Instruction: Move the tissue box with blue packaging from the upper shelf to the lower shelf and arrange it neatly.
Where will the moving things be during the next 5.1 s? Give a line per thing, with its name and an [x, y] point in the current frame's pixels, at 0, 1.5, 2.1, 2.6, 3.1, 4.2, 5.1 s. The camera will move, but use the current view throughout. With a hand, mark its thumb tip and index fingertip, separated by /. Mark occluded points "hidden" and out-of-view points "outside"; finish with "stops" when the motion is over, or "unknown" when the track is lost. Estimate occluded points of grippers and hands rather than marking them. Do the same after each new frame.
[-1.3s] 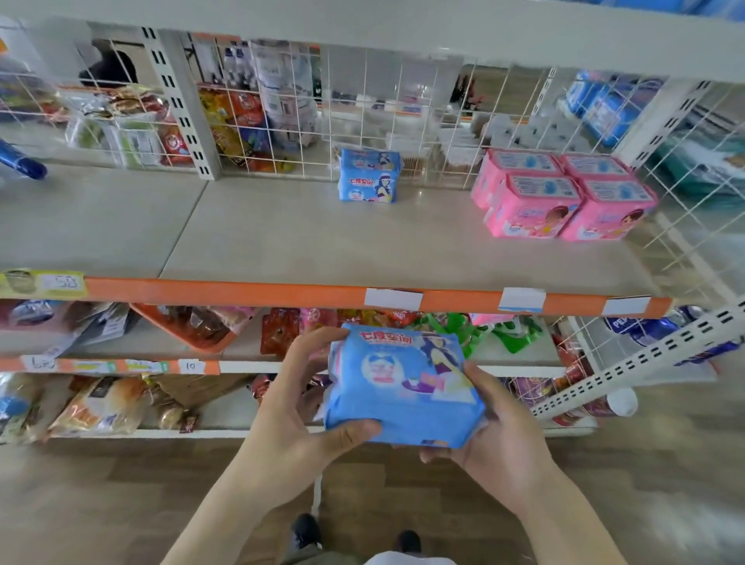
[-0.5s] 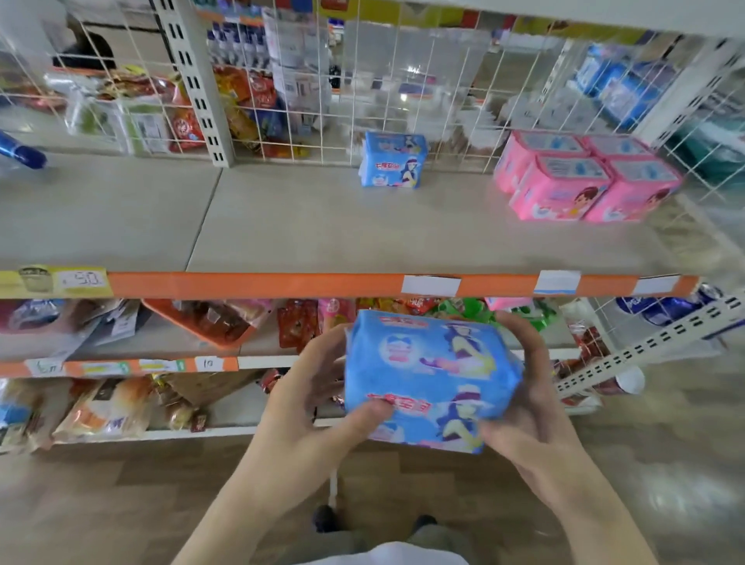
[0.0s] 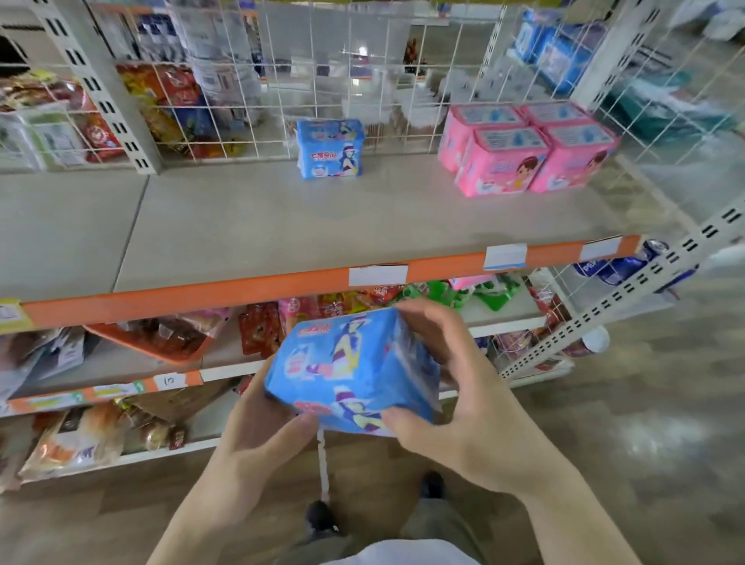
blue tissue pack: [353, 373] [456, 247] [420, 214] [406, 156] [395, 144] [386, 148] [424, 140]
blue tissue pack: [329, 148] [329, 148] [329, 148] [329, 148] [323, 135] [328, 150] [367, 143]
left hand: [331, 410]/[319, 354] [471, 261]/[447, 234] [407, 220]/[384, 194] [390, 164]/[371, 148] [379, 136]/[352, 137] [319, 157]/[306, 128] [357, 154]/[339, 120]
right hand: [384, 413]/[391, 315] [490, 261]/[484, 220] [437, 226]/[446, 188] [419, 167]/[421, 147] [408, 149]/[414, 136] [397, 144]/[412, 131] [429, 158]/[423, 126]

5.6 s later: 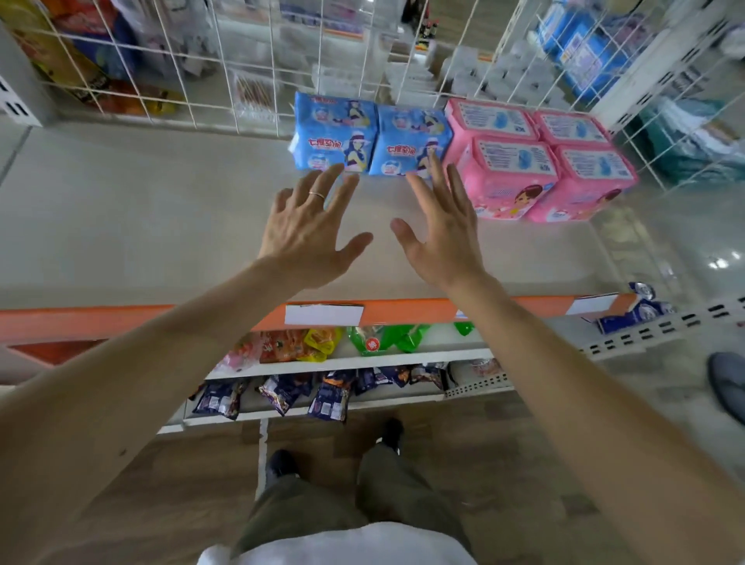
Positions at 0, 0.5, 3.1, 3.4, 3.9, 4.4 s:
blue tissue pack: hidden hidden [461, 374] [548, 502] [711, 470] outside
left hand: [367, 233]/[349, 172] [433, 259]/[404, 172] [429, 415]/[422, 364] [553, 525]/[523, 465] outside/[637, 423] outside/[672, 467]
right hand: [395, 215]/[412, 171] [462, 248]/[481, 179] outside/[701, 278] outside/[574, 385] outside/[652, 404] outside/[668, 390]

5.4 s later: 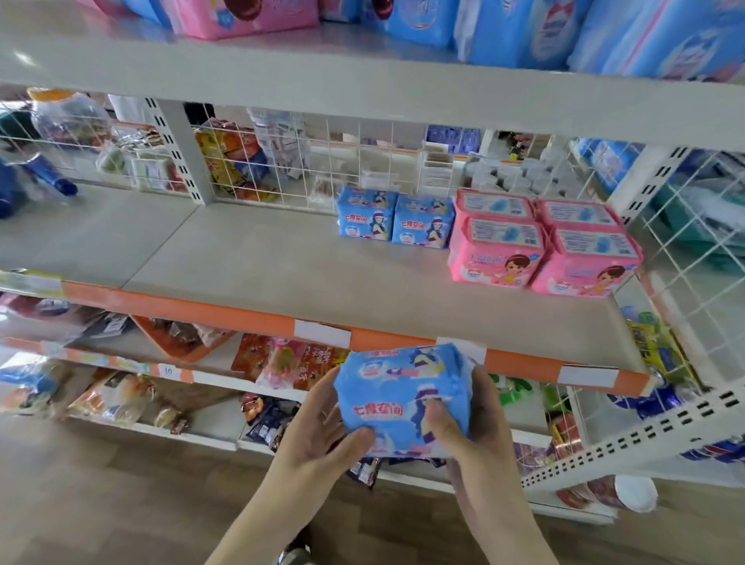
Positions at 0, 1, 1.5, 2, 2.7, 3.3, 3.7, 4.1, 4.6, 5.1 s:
blue tissue pack: [404, 400] [323, 334] [372, 314] [397, 301] [422, 246] [422, 240] stops
left hand: [386, 443]/[360, 373] [296, 335]/[303, 311] [353, 337]/[356, 309] [375, 321]/[369, 289] [398, 253]/[393, 227] [403, 256]/[392, 235] [407, 253]/[395, 235] [405, 256]/[390, 234] [402, 249]/[394, 229] [405, 256]/[391, 235]
right hand: [416, 419]/[439, 359] [342, 331]/[350, 328] [393, 316]/[388, 303] [419, 309]/[413, 297] [423, 268]/[443, 247] [424, 257]/[449, 244] [409, 259]/[434, 243] [471, 256]/[479, 267] [466, 251]/[475, 259] [497, 259]/[494, 271]

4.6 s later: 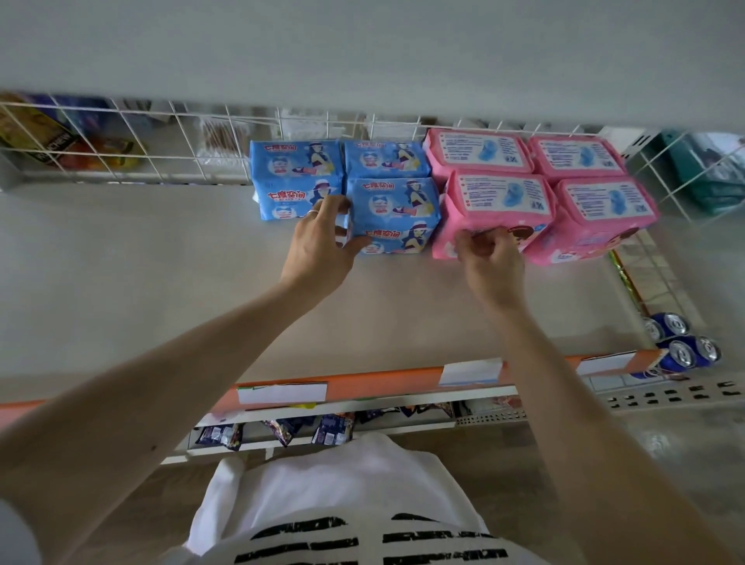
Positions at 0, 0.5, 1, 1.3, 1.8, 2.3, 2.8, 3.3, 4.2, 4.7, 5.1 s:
blue tissue pack: [392, 214] [395, 219] [398, 219] [398, 221] [401, 228] stops
pink tissue pack: [594, 218] [594, 218] [593, 214] [596, 219] [609, 223] [602, 220] [597, 226] stops
left hand: [368, 236]/[349, 204] [375, 247]/[349, 216] [374, 236]/[351, 214] [374, 238]/[352, 220] [376, 268]/[342, 247] [399, 252]/[358, 222] [394, 259]/[357, 234] [387, 331]/[353, 284] outside/[421, 420] unknown
right hand: [458, 230]/[466, 237] [504, 240]/[500, 258] [563, 232]/[585, 216] [557, 238]/[586, 213] [465, 246]/[478, 201] [542, 242]/[569, 194] [535, 246]/[578, 185] [486, 247]/[488, 207] [504, 512]/[539, 372] unknown

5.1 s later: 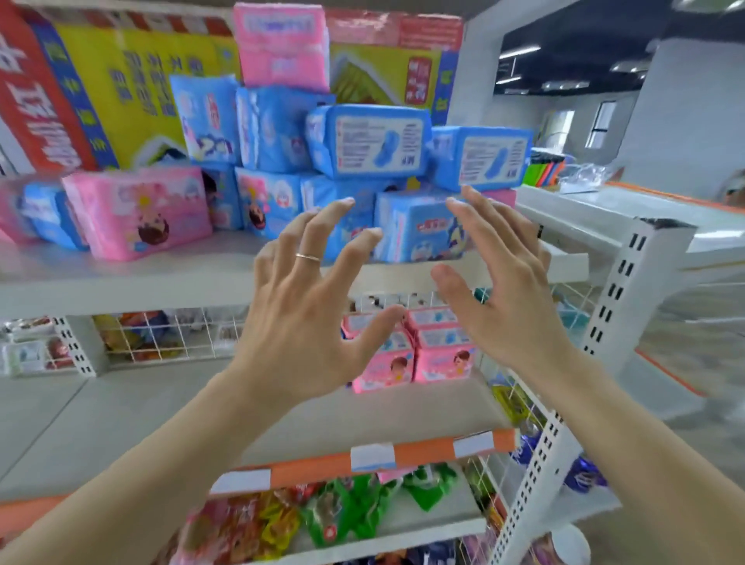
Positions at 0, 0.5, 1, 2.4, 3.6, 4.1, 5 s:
blue tissue pack: [419, 227] [429, 224] [445, 216] [343, 455] [227, 543] [297, 444] [306, 420]
left hand: [398, 305]/[372, 239] [416, 253]/[392, 228] [432, 245]/[398, 214] [310, 468]/[309, 463] [178, 519]/[202, 530] [262, 471]/[255, 437] [289, 447]/[295, 424]
right hand: [439, 259]/[455, 204] [460, 243]/[486, 193] [473, 241]/[498, 201] [373, 416]/[360, 427] outside/[245, 483] [309, 426]/[318, 462] [338, 418]/[327, 400]

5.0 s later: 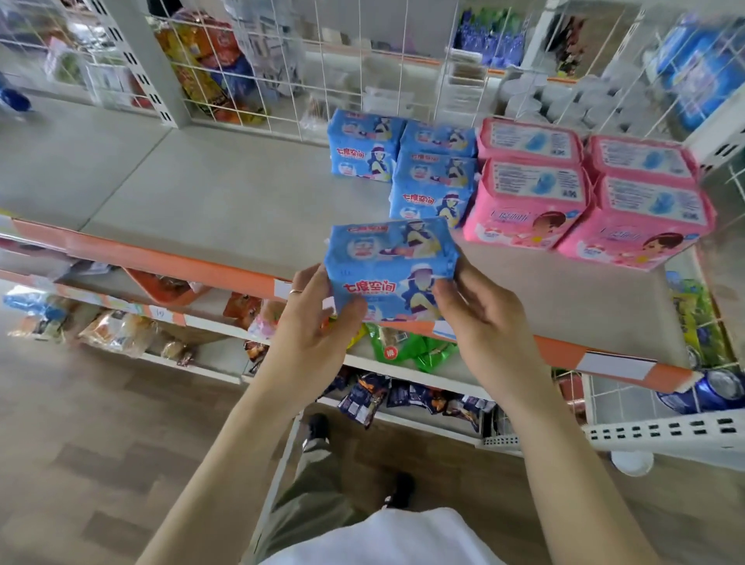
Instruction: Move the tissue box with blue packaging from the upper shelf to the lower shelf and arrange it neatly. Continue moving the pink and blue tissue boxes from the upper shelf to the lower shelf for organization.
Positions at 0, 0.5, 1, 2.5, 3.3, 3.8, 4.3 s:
blue tissue pack: [391, 269] [340, 210] [348, 182] [369, 169] [356, 177] stops
left hand: [359, 298]/[373, 269] [314, 213]/[322, 202] [324, 204]/[328, 176] [360, 190]/[344, 147] [328, 205]/[327, 160] [420, 278]/[406, 177] unknown
right hand: [438, 283]/[429, 250] [370, 219]/[370, 204] [366, 205]/[378, 194] [389, 198]/[421, 203] [374, 209]/[399, 189] [453, 261]/[497, 166] unknown

